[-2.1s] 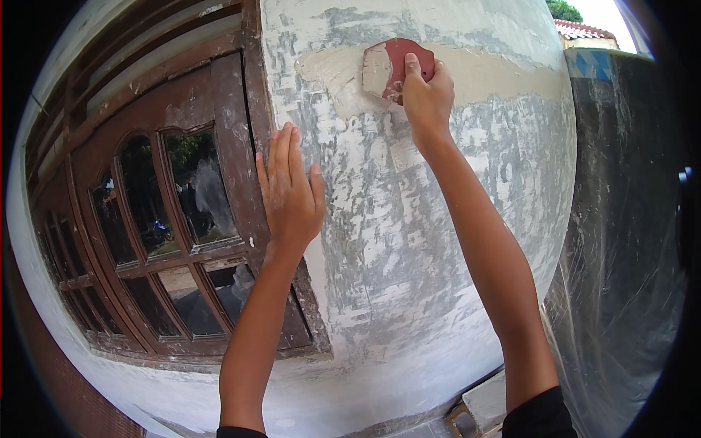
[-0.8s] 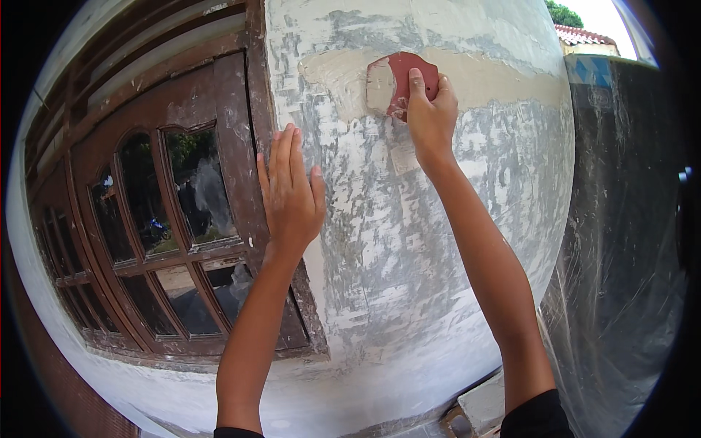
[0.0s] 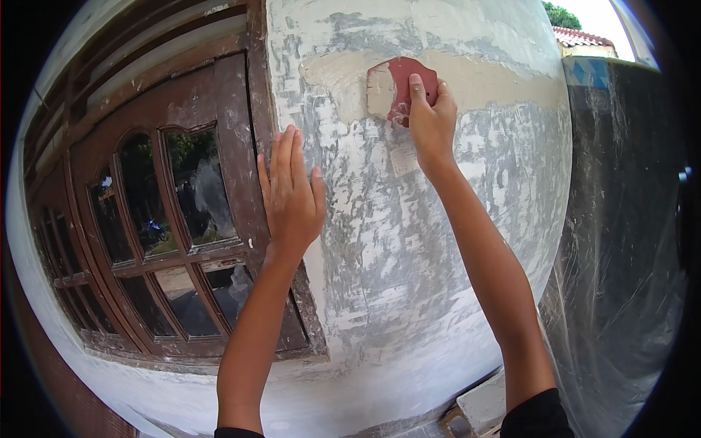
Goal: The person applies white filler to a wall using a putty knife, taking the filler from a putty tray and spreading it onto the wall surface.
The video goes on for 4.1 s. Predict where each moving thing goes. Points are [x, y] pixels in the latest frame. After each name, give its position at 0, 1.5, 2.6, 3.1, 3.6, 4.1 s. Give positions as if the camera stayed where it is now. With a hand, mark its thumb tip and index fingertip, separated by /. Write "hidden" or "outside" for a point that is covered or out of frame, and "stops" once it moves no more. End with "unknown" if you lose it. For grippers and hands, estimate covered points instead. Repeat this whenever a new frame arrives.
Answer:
red plastic putty knife: [400, 89] [415, 65] [343, 68] [358, 72] [379, 70] [380, 78]
right hand: [403, 80]/[406, 85] [423, 54]/[424, 60] [362, 45]/[373, 51] [377, 53]/[384, 57] [392, 56]/[396, 61] [399, 61]/[402, 65]

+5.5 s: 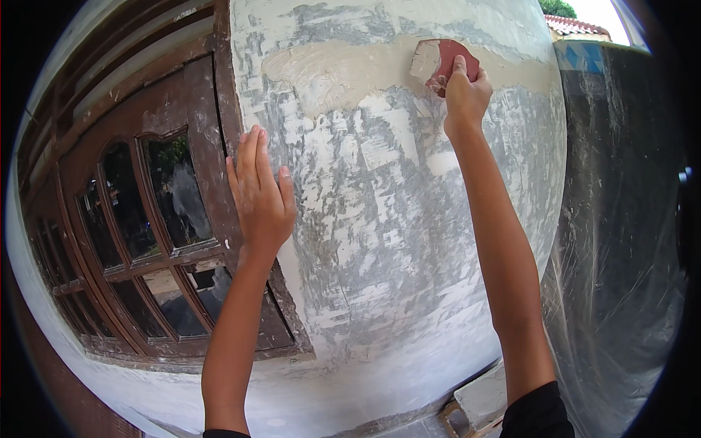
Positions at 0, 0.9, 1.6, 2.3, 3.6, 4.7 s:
red plastic putty knife: [444, 65] [442, 103] [506, 297] [497, 405] [490, 417] [498, 409]
left hand: [280, 168]/[262, 131] [278, 171]/[263, 135] [435, 316]/[439, 293] [458, 420]/[455, 411] [468, 426]/[460, 416] [467, 428]/[459, 417]
right hand: [448, 55]/[443, 59] [456, 91]/[453, 96] [515, 286]/[512, 287] [501, 401]/[500, 400] [493, 413]/[489, 412] [495, 406]/[494, 405]

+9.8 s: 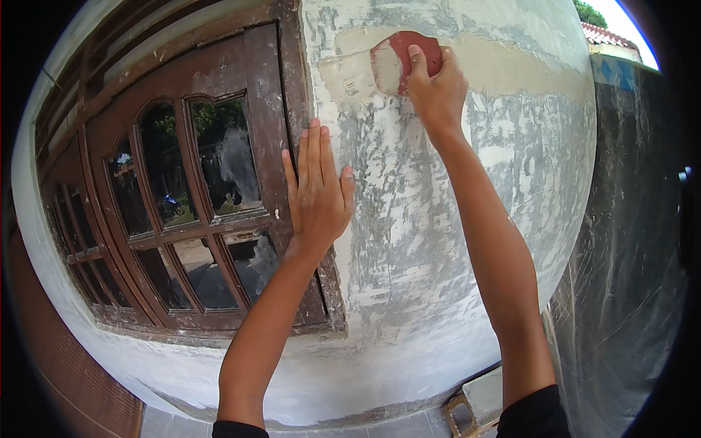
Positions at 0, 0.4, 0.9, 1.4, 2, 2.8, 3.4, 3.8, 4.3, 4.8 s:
red plastic putty knife: [404, 62] [390, 62] [427, 73] [392, 70] [470, 68] [419, 57] [510, 87] [513, 82] [398, 62] [351, 57]
right hand: [409, 49]/[417, 56] [405, 51]/[418, 55] [436, 66]/[444, 71] [409, 62]/[418, 63] [476, 56]/[475, 63] [445, 47]/[444, 54] [515, 79]/[511, 82] [522, 79]/[515, 81] [415, 49]/[419, 54] [370, 35]/[386, 39]

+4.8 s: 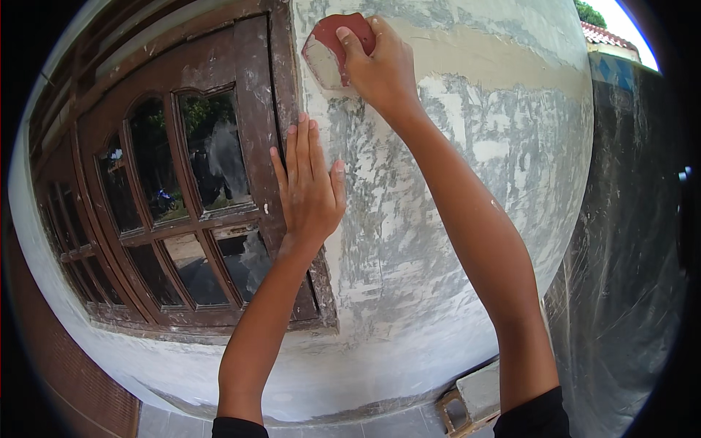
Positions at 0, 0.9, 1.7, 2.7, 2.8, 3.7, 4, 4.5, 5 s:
red plastic putty knife: [337, 49] [361, 64] [464, 70] [443, 55] [383, 52] [376, 49] [503, 72] [476, 67] [387, 49]
right hand: [357, 26]/[374, 31] [383, 43]/[394, 48] [470, 60]/[462, 68] [451, 49]/[444, 58] [409, 36]/[410, 46] [404, 31]/[409, 35] [508, 65]/[504, 71] [490, 61]/[491, 66] [408, 35]/[416, 36]

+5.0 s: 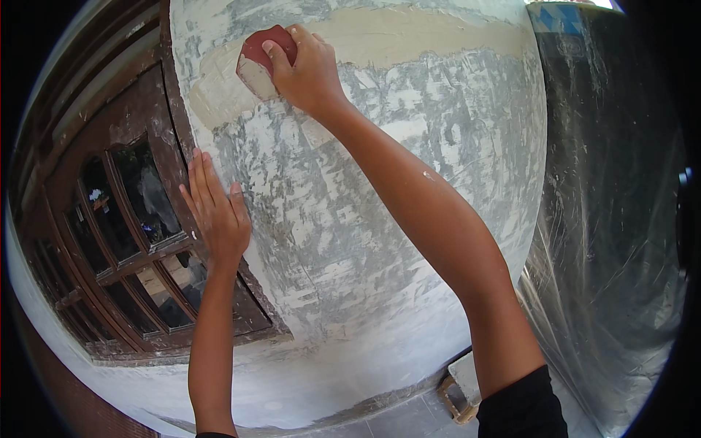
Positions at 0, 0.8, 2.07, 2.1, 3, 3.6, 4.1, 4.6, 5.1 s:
red plastic putty knife: [266, 61] [340, 46] [339, 63] [319, 67] [489, 233] [523, 337] [504, 376] [490, 384] [490, 388]
right hand: [282, 40]/[296, 37] [356, 35]/[363, 40] [348, 48]/[349, 56] [322, 55]/[326, 60] [503, 226]/[496, 225] [532, 329]/[527, 331] [509, 370]/[509, 370] [494, 383]/[490, 380] [493, 386]/[488, 384]

